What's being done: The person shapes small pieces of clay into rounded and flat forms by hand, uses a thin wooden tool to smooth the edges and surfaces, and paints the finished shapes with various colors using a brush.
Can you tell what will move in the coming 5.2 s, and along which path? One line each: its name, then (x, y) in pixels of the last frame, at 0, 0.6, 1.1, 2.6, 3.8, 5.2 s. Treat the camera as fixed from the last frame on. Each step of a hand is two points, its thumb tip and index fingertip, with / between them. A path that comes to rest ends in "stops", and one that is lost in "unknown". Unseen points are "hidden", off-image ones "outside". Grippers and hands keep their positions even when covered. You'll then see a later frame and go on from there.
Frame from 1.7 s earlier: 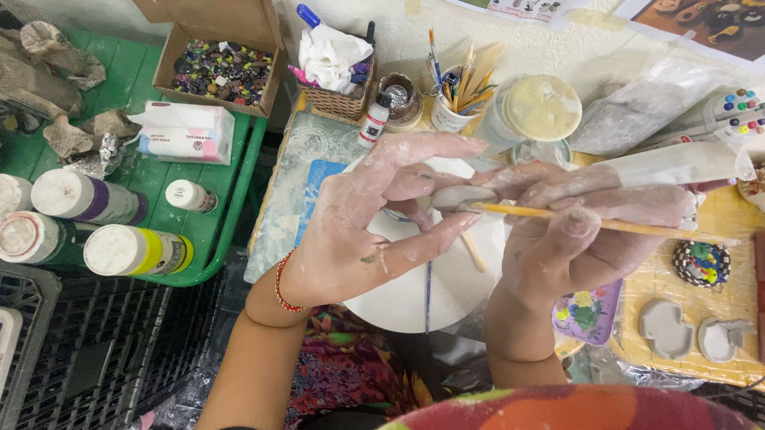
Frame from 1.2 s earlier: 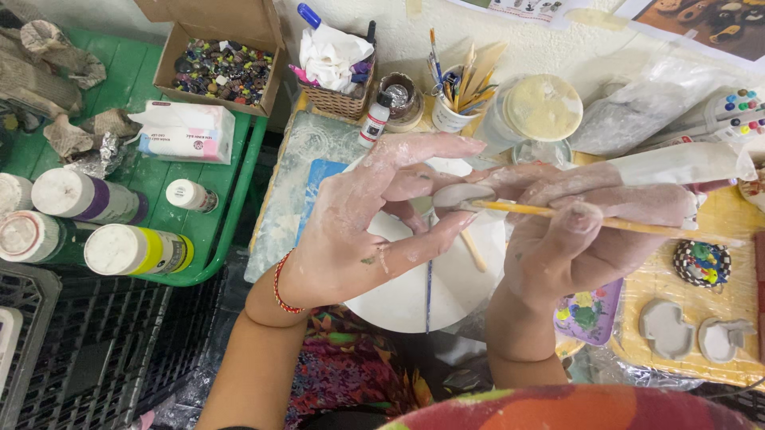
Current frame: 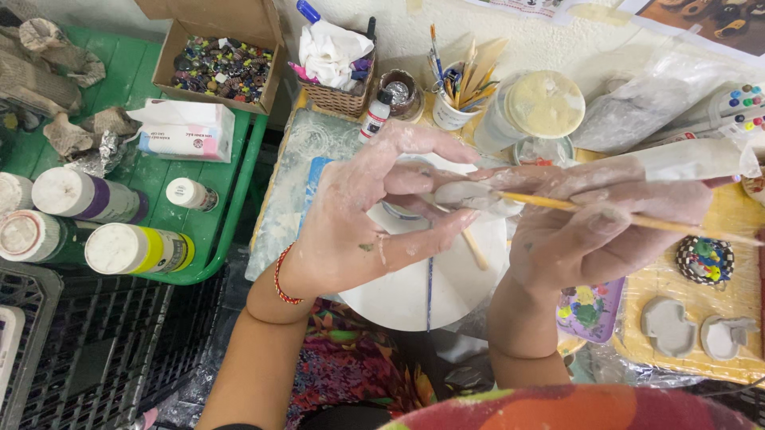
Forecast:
small gray clay disc: (464, 193) (410, 124) (446, 156) (465, 199) (472, 192) (482, 183)
thin yellow-handled brush: (622, 217) (632, 202) (640, 189) (611, 233) (614, 234) (611, 207)
left hand: (460, 223)/(456, 152) (411, 149)/(422, 113) (440, 186)/(457, 119) (455, 229)/(460, 144) (465, 218)/(479, 182) (474, 214)/(483, 172)
right hand: (618, 207)/(619, 189) (407, 190)/(421, 187) (662, 187)/(653, 164) (586, 213)/(631, 193) (598, 220)/(646, 200) (612, 200)/(679, 170)

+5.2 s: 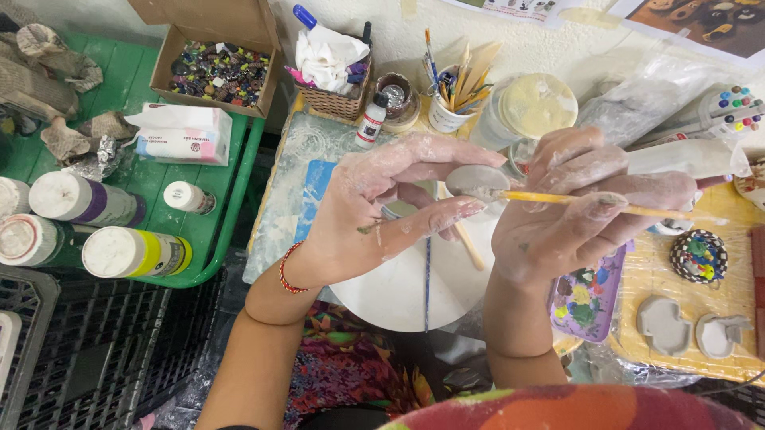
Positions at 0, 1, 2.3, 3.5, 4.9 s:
small gray clay disc: (477, 183) (453, 184) (448, 179) stops
thin yellow-handled brush: (604, 205) (626, 205) (591, 179) (585, 176) (604, 219)
left hand: (469, 213)/(478, 172) (446, 205)/(465, 158) (444, 201)/(461, 155) (440, 191)/(459, 153) (443, 196)/(451, 159)
right hand: (605, 199)/(669, 168) (637, 194)/(627, 175) (618, 171)/(585, 178) (602, 167)/(594, 140) (605, 200)/(611, 194)

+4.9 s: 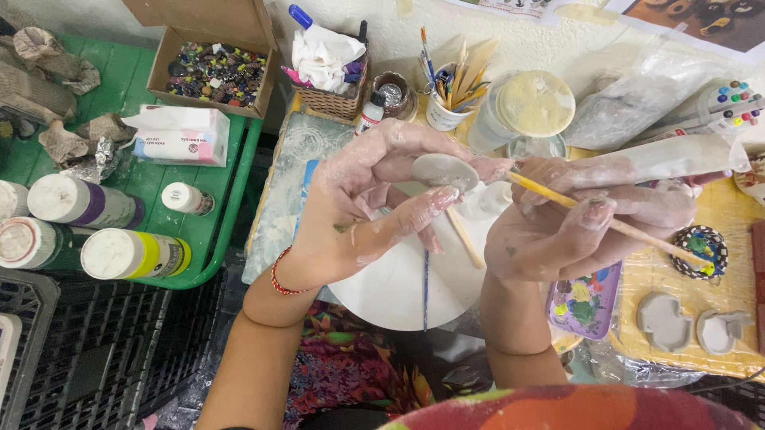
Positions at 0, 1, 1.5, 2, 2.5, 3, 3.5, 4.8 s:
small gray clay disc: (445, 173) (451, 174) (456, 171) (458, 175) (461, 174) (461, 176) (459, 175) (466, 171)
thin yellow-handled brush: (601, 217) (593, 218) (583, 219) (578, 211) (579, 206) (582, 187) (591, 196) (560, 208)
left hand: (438, 196)/(447, 158) (441, 197)/(454, 158) (454, 200)/(476, 148) (457, 208)/(478, 152) (461, 202)/(479, 157) (457, 203)/(478, 161) (456, 204)/(477, 165) (461, 198)/(470, 160)
right hand: (602, 198)/(608, 192) (604, 195)/(605, 183) (583, 206)/(607, 196) (572, 194)/(601, 187) (562, 186)/(602, 184) (575, 170)/(602, 166) (583, 178)/(619, 168) (573, 205)/(595, 196)

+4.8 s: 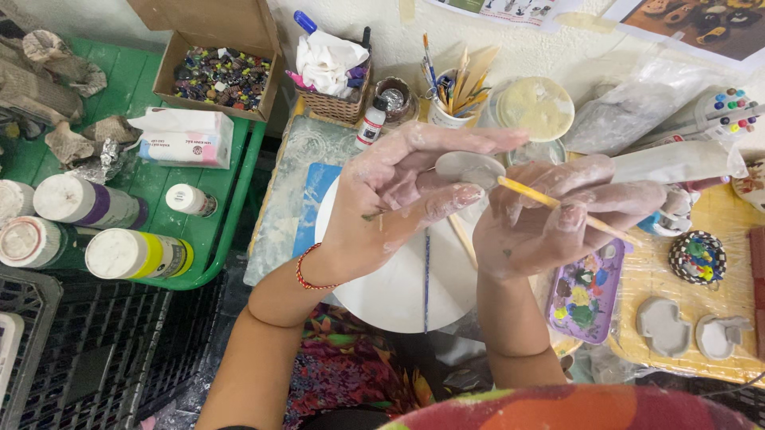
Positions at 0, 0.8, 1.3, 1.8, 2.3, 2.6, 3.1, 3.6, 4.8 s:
small gray clay disc: (470, 170) (466, 168) (468, 171) (460, 168) (454, 165) (455, 159) (422, 124) (432, 80) (414, 140)
thin yellow-handled brush: (562, 208) (563, 219) (556, 220) (550, 217) (552, 217) (559, 209) (445, 233) (388, 245) (389, 274)
left hand: (465, 197)/(474, 159) (459, 197)/(461, 159) (456, 201)/(459, 165) (451, 195)/(451, 154) (443, 189)/(434, 149) (450, 188)/(437, 142) (422, 150)/(412, 78) (423, 93)/(429, 30) (351, 147)/(431, 68)
right hand: (574, 204)/(597, 196) (572, 206)/(606, 206) (565, 210)/(624, 190) (554, 206)/(587, 203) (554, 204)/(595, 199) (574, 203)/(629, 187) (395, 249)/(419, 234) (392, 233)/(417, 230) (397, 216)/(417, 153)

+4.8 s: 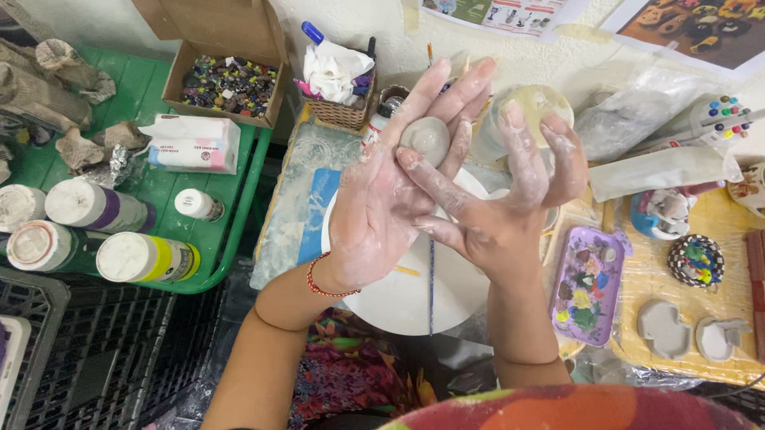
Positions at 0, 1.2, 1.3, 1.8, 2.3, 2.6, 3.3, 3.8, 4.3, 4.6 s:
small gray clay disc: (424, 141) (430, 142) (433, 145) (432, 143) (438, 124) (445, 137) (447, 157) (495, 163) (479, 153) (449, 119)
left hand: (367, 147)/(440, 73) (389, 177)/(455, 83) (397, 179)/(461, 82) (392, 172)/(461, 79) (388, 128)/(445, 68) (412, 126)/(461, 76) (431, 148)/(443, 77) (488, 180)/(488, 158) (468, 170)/(474, 128) (439, 134)/(444, 97)
right hand: (404, 217)/(423, 156) (418, 246)/(446, 139) (416, 246)/(455, 137) (416, 235)/(443, 134) (420, 212)/(427, 133) (457, 223)/(438, 147) (438, 170)/(468, 156) (527, 161)/(505, 159) (556, 149)/(525, 152) (444, 189)/(443, 180)

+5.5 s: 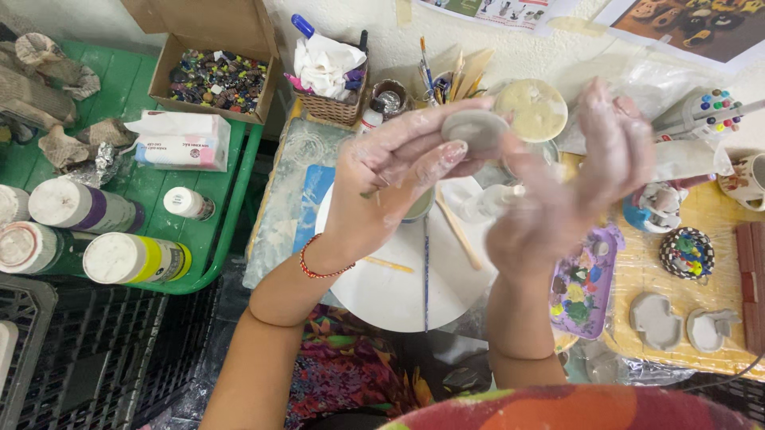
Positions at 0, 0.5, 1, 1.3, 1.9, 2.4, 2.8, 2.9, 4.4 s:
small gray clay disc: (475, 133) (487, 148) (472, 146) (486, 149) (474, 137) (515, 173) (503, 167) (511, 169) (500, 161)
left hand: (453, 154)/(468, 111) (462, 171)/(478, 127) (452, 174)/(464, 124) (462, 176)/(476, 129) (452, 162)/(474, 118) (481, 195)/(488, 172) (478, 189)/(479, 167) (478, 195)/(478, 170) (477, 183)/(482, 147)
right hand: (526, 186)/(501, 132) (509, 224)/(483, 145) (486, 221)/(480, 137) (508, 230)/(478, 153) (495, 234)/(470, 160) (522, 179)/(544, 158) (544, 176)/(534, 153) (522, 175)/(535, 154) (523, 151)/(526, 156)

